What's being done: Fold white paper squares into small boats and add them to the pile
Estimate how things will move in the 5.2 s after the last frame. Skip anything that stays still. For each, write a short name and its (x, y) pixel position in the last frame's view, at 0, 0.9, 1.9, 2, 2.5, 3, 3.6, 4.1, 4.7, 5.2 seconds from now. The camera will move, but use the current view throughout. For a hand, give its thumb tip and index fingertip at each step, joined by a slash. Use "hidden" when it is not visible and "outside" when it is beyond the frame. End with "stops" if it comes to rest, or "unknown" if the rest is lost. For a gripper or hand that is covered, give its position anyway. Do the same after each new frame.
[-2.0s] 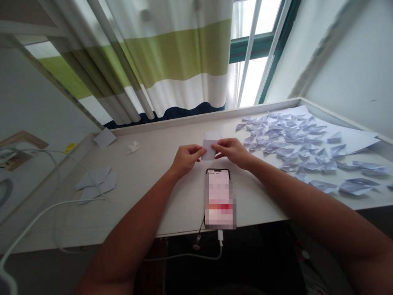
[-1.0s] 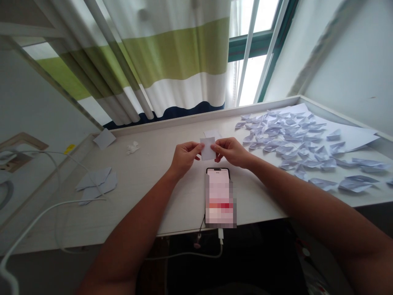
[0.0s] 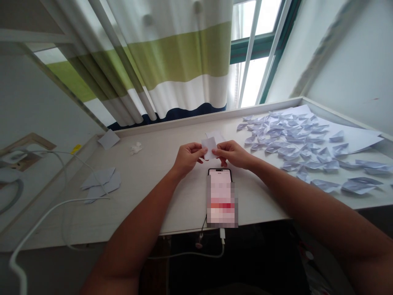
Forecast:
left hand: (212, 149)/(206, 151) (205, 149)/(208, 149) (211, 148)/(208, 152) (212, 148)/(208, 151) (215, 153)/(209, 158) (215, 151)/(212, 156) (211, 150)/(204, 149) (208, 149)/(203, 152) (214, 153)/(209, 149) (215, 155)/(211, 153)
right hand: (209, 151)/(221, 160) (213, 148)/(213, 147) (209, 150)/(210, 156) (210, 150)/(212, 158) (211, 148)/(217, 156) (213, 145)/(215, 156) (207, 151)/(210, 148) (209, 157)/(206, 153) (209, 149)/(211, 149) (209, 149)/(211, 151)

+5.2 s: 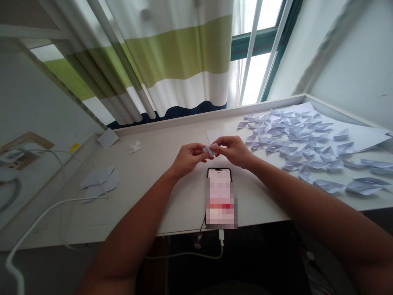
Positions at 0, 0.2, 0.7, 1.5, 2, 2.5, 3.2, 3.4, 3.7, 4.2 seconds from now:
small white folding paper: (209, 151) (210, 153) (209, 151) (209, 145) (209, 142) (209, 142) (212, 142) stops
left hand: (215, 154)/(210, 152) (215, 152)/(212, 153) (212, 146)/(211, 152) (209, 145)/(208, 145) (210, 145)/(205, 140) (214, 147)/(201, 142) (216, 151)/(205, 146) (217, 151)/(210, 148) (217, 151)/(212, 151) (214, 146)/(212, 152)
right hand: (208, 148)/(210, 150) (208, 149)/(212, 152) (208, 149)/(211, 152) (210, 145)/(208, 147) (208, 150)/(205, 148) (208, 148)/(210, 147) (208, 146)/(214, 143) (207, 146)/(214, 143) (209, 147)/(219, 140) (209, 145)/(215, 138)

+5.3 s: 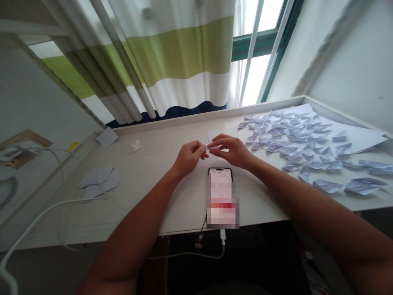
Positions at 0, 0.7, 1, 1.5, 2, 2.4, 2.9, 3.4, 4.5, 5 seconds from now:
left hand: (208, 145)/(206, 154) (213, 146)/(209, 147) (211, 147)/(209, 149) (212, 145)/(208, 150) (212, 144)/(205, 143) (210, 144)/(206, 141) (209, 143)/(205, 142) (213, 147)/(211, 143) (212, 147)/(207, 146) (207, 145)/(205, 138)
right hand: (209, 151)/(206, 147) (209, 149)/(206, 149) (210, 152)/(207, 152) (208, 148)/(214, 155) (207, 156)/(206, 150) (208, 155)/(205, 149) (207, 154)/(204, 149) (210, 148)/(209, 147) (209, 146)/(211, 150) (210, 144)/(211, 145)

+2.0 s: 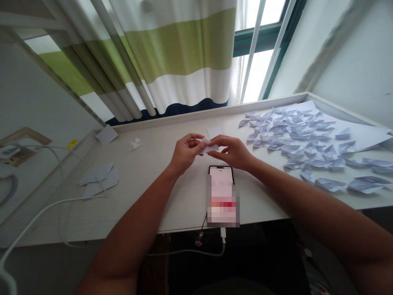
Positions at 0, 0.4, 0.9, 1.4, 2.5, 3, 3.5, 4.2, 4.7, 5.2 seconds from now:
left hand: (212, 142)/(205, 141) (211, 142)/(207, 139) (209, 141)/(206, 140) (214, 145)/(211, 141) (213, 145)/(208, 143) (207, 143)/(205, 136) (212, 143)/(206, 142) (208, 143)/(203, 150) (210, 144)/(208, 143) (212, 148)/(210, 147)
right hand: (208, 154)/(206, 148) (209, 153)/(206, 147) (208, 152)/(205, 146) (211, 146)/(210, 145) (209, 144)/(212, 148) (211, 142)/(212, 143) (210, 144)/(212, 140) (213, 145)/(214, 145) (210, 145)/(212, 138) (208, 148)/(211, 150)

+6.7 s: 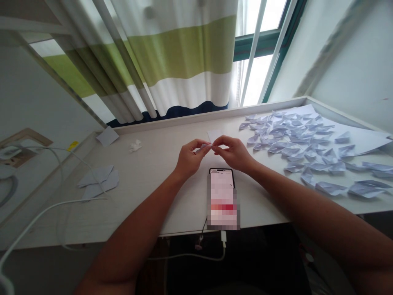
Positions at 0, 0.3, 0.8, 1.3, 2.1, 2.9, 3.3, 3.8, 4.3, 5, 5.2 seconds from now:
small white folding paper: (207, 146) (207, 146) (205, 147) (207, 148) (210, 137) (208, 138) (211, 138) (210, 138) (211, 141) (208, 144) (207, 145)
left hand: (213, 146)/(210, 146) (214, 145)/(210, 148) (212, 146)/(206, 141) (213, 147)/(207, 142) (208, 142)/(202, 141) (206, 140)/(199, 137) (208, 142)/(206, 138) (203, 136)/(204, 136) (213, 144)/(210, 148) (212, 148)/(211, 139) (213, 148)/(212, 140)
right hand: (209, 146)/(212, 148) (208, 147)/(212, 148) (208, 149)/(211, 148) (211, 146)/(211, 149) (214, 138)/(218, 146) (213, 139)/(216, 146) (216, 136)/(218, 144) (216, 138)/(217, 144) (217, 137)/(218, 143) (209, 147)/(213, 148) (209, 147)/(212, 148)

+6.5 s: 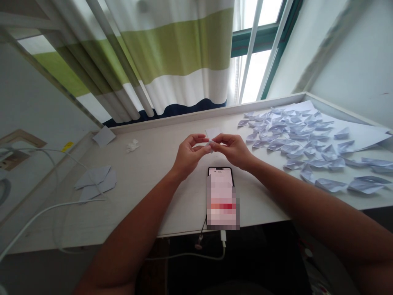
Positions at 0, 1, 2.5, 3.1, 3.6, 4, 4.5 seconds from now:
left hand: (214, 147)/(206, 138) (202, 147)/(206, 143) (211, 142)/(209, 143) (217, 146)/(212, 148) (219, 150)/(214, 150) (215, 144)/(214, 151) (217, 146)/(212, 151)
right hand: (207, 145)/(209, 148) (203, 153)/(204, 143) (210, 145)/(211, 145) (205, 144)/(209, 146) (210, 138)/(213, 144) (207, 144)/(213, 149) (208, 144)/(209, 143)

